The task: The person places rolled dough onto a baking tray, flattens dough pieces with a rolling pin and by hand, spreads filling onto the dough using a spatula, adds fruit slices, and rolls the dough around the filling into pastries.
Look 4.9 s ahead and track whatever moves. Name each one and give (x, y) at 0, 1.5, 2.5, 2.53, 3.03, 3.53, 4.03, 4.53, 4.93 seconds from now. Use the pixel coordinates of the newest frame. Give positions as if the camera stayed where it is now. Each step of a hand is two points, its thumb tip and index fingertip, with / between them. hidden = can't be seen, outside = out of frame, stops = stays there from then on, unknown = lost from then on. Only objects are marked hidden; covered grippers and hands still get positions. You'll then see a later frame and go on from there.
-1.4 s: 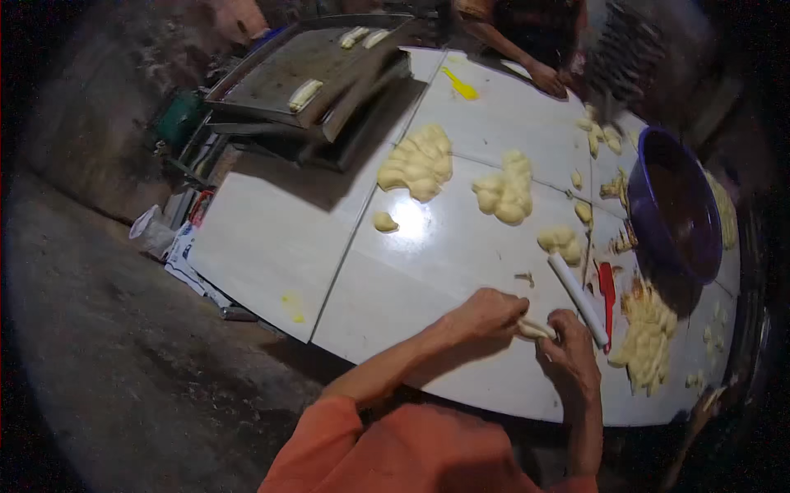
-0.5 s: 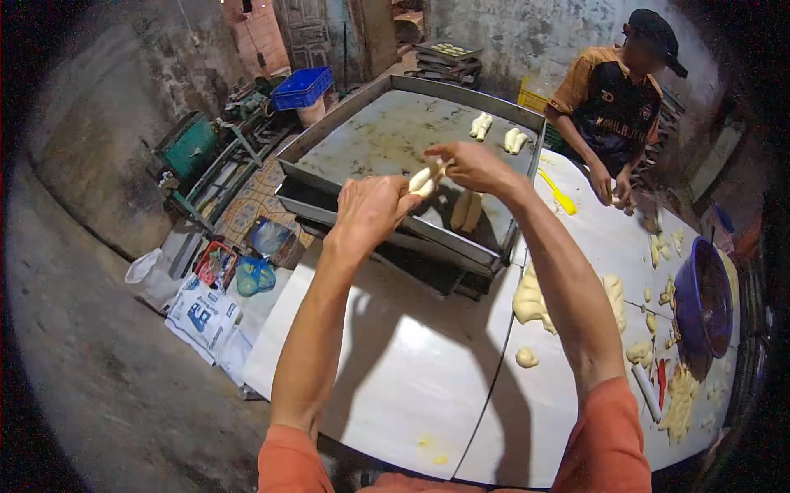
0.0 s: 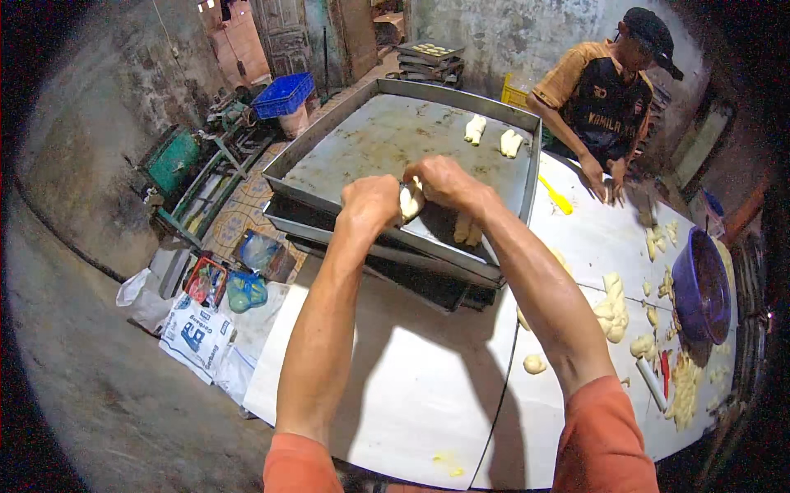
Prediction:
dough piece: hidden hidden hidden hidden (651, 352) (651, 342) (659, 343) (686, 355) (641, 390)
small dough lump: (643, 348) (643, 348) (643, 348) (643, 348) (635, 342) (630, 335) (633, 332) (639, 333) (644, 334)
left hand: (396, 216)/(384, 197) (378, 163)/(377, 138) (570, 394)/(568, 375) (585, 388)/(583, 371) (632, 340)/(629, 328) (629, 328)/(626, 308) (632, 343)/(637, 340) (639, 344)/(643, 325) (632, 396)/(622, 390)
right hand: (422, 184)/(406, 178) (514, 404)/(514, 391) (649, 362)/(650, 354) (648, 361)/(650, 352) (648, 353)/(645, 343) (642, 342)/(643, 335) (647, 348)/(645, 340) (682, 360)/(678, 349) (630, 387)/(624, 382)

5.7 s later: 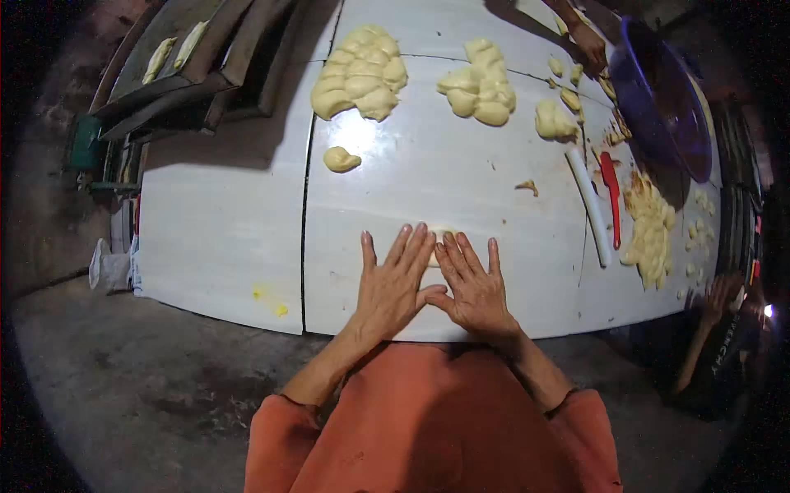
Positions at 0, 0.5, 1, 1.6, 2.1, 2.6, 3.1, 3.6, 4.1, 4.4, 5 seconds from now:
white rolling pin: (590, 207) (590, 207) (622, 205) (634, 196) (636, 195) (634, 222) stops
red spatula: (612, 195) (612, 195) (612, 195) (625, 191) (626, 180) (613, 227) (592, 212) (555, 216) (688, 158) (606, 201) (575, 207)
left hand: (444, 286)/(430, 233) (424, 297)/(423, 248) (415, 298)/(415, 251) (553, 199)/(566, 184) (582, 134)/(582, 130) (551, 152)/(553, 129) (453, 212)/(449, 189) (396, 228)/(386, 203) (398, 264)/(391, 245) (417, 270)/(413, 249) (438, 306)/(432, 268)
right hand: (426, 293)/(436, 246) (527, 238)/(547, 216) (605, 225)/(619, 216) (612, 203)/(616, 203) (620, 189)/(617, 199) (603, 231)/(596, 241) (582, 215)/(579, 228) (559, 216)/(556, 240) (679, 163)/(678, 168) (616, 215)/(620, 205) (429, 287)/(431, 237)

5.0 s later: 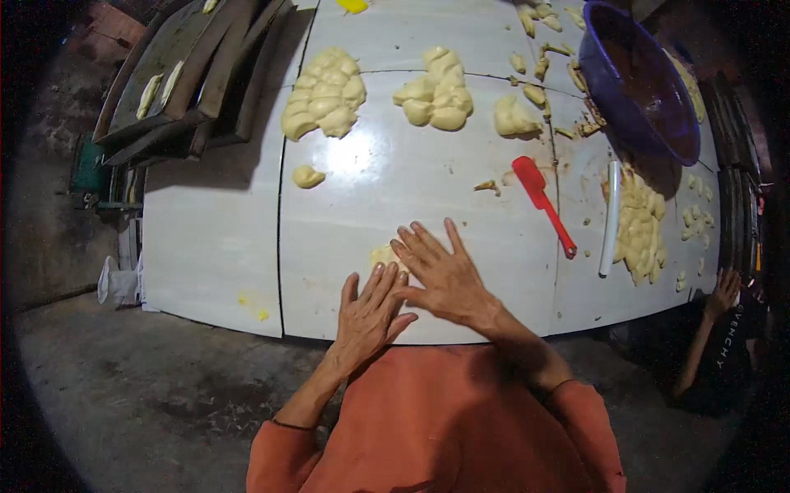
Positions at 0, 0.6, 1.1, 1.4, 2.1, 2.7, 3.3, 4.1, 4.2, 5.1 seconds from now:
white rolling pin: (611, 218) (611, 218) (609, 210) (605, 219) (401, 259) (386, 192) (402, 260) (394, 214) (391, 199) (552, 198)
red spatula: (543, 203) (547, 203) (568, 209) stops
left hand: (410, 311)/(401, 274) (409, 281)/(390, 228) (387, 283)/(369, 234) (368, 271)/(341, 229) (381, 275)/(366, 239) (381, 156)/(366, 124) (385, 242)/(371, 207) (365, 179)/(348, 148) (361, 157)/(343, 126) (410, 212)/(406, 181)
right hand: (395, 292)/(397, 244) (549, 218)/(557, 201) (600, 226)/(616, 214) (599, 229)/(617, 215) (415, 274)/(405, 235) (401, 187)/(408, 143) (424, 250)/(424, 214) (418, 180)/(424, 146) (413, 157)/(421, 125) (551, 197)/(564, 183)

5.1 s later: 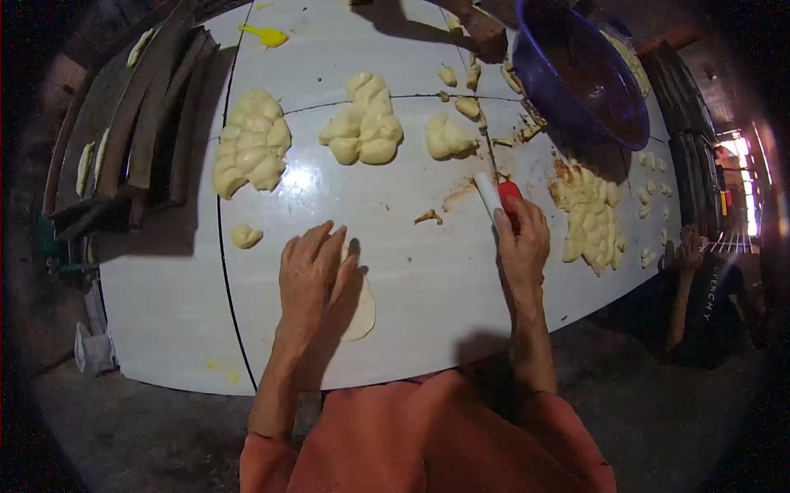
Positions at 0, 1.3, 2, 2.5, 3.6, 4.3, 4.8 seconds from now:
white rolling pin: (497, 213) hidden hidden hidden (509, 233) stops
dough piece: hidden hidden (466, 168) (462, 170) (453, 299) (437, 279) (434, 272)
small dough lump: (449, 136) (429, 180) (441, 157) (434, 167) (430, 131) stops
left hand: (353, 257)/(343, 226) (406, 204)/(383, 162) (430, 153)/(445, 132) (434, 181)/(437, 148) (437, 218)/(432, 213) (420, 286)/(419, 258) (447, 315)/(433, 268)
right hand: (497, 212)/(509, 195) (455, 171)/(463, 169) (458, 169)/(460, 159) (447, 170)/(451, 163) (449, 295)/(447, 277) (439, 269)/(437, 249) (439, 315)/(442, 266)

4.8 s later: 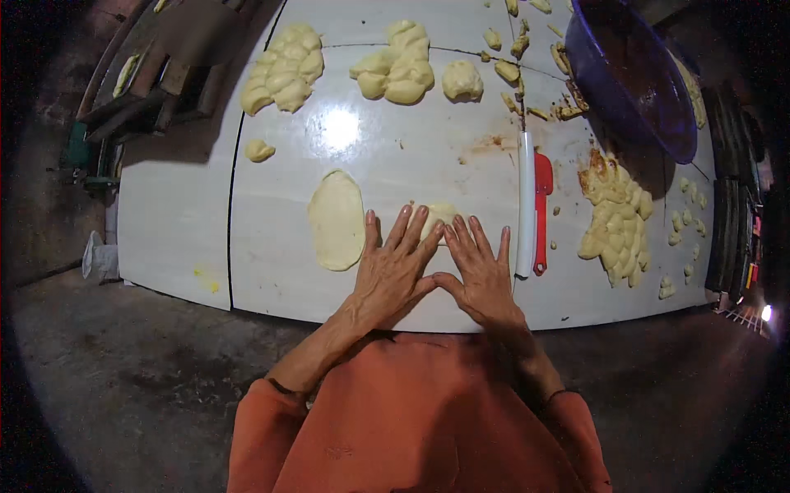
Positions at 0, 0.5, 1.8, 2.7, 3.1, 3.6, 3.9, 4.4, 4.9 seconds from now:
white rolling pin: (526, 205) (554, 178) (462, 178) (438, 262) (442, 198) (466, 159) (515, 170) stops
red spatula: (542, 208) (542, 208) (542, 208) (542, 208) (542, 208) (542, 208) (542, 208) (552, 216) (581, 208)
left hand: (442, 277)/(439, 222) (443, 292)/(435, 241) (432, 183)/(431, 158) (428, 284)/(413, 235) (421, 166)/(408, 127) (407, 133)/(405, 95) (442, 209)/(432, 159) (433, 211)/(414, 159) (428, 211)/(408, 158)
right hand: (434, 275)/(450, 224) (551, 215)/(565, 188) (488, 206)/(487, 177) (459, 273)/(455, 241) (462, 176)/(474, 141) (482, 193)/(488, 161) (456, 198)/(471, 163) (545, 230)/(555, 226) (580, 223)/(582, 225)

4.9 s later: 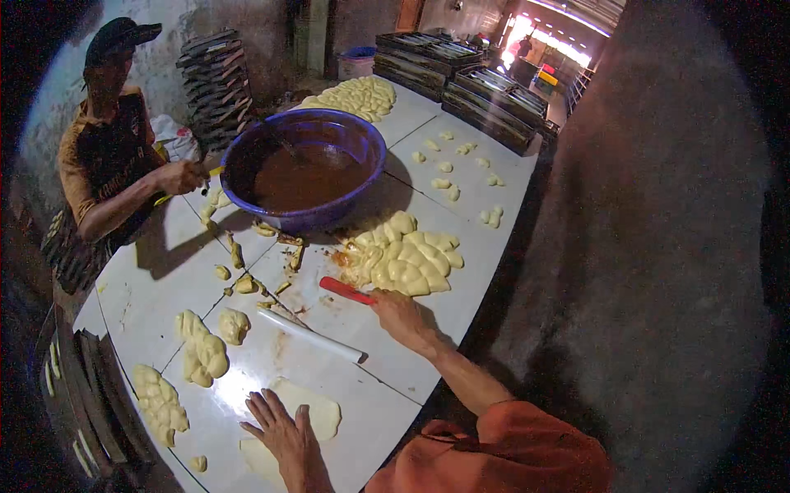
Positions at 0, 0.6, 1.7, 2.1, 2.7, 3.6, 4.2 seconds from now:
red spatula: (362, 297) (322, 192) (320, 265) (307, 390) (324, 397) (318, 201) (304, 202)
left hand: (303, 407)/(261, 393) (364, 434)/(326, 438) (362, 437)/(340, 434) (365, 434)/(342, 429) (364, 434)/(338, 430) (358, 448)/(340, 442) (358, 447)/(339, 441)
right hand: (378, 299)/(381, 297) (330, 189)/(327, 185) (328, 256)/(322, 260) (333, 370)/(316, 371) (346, 378)/(331, 374) (324, 197)/(325, 192) (308, 198)/(310, 199)

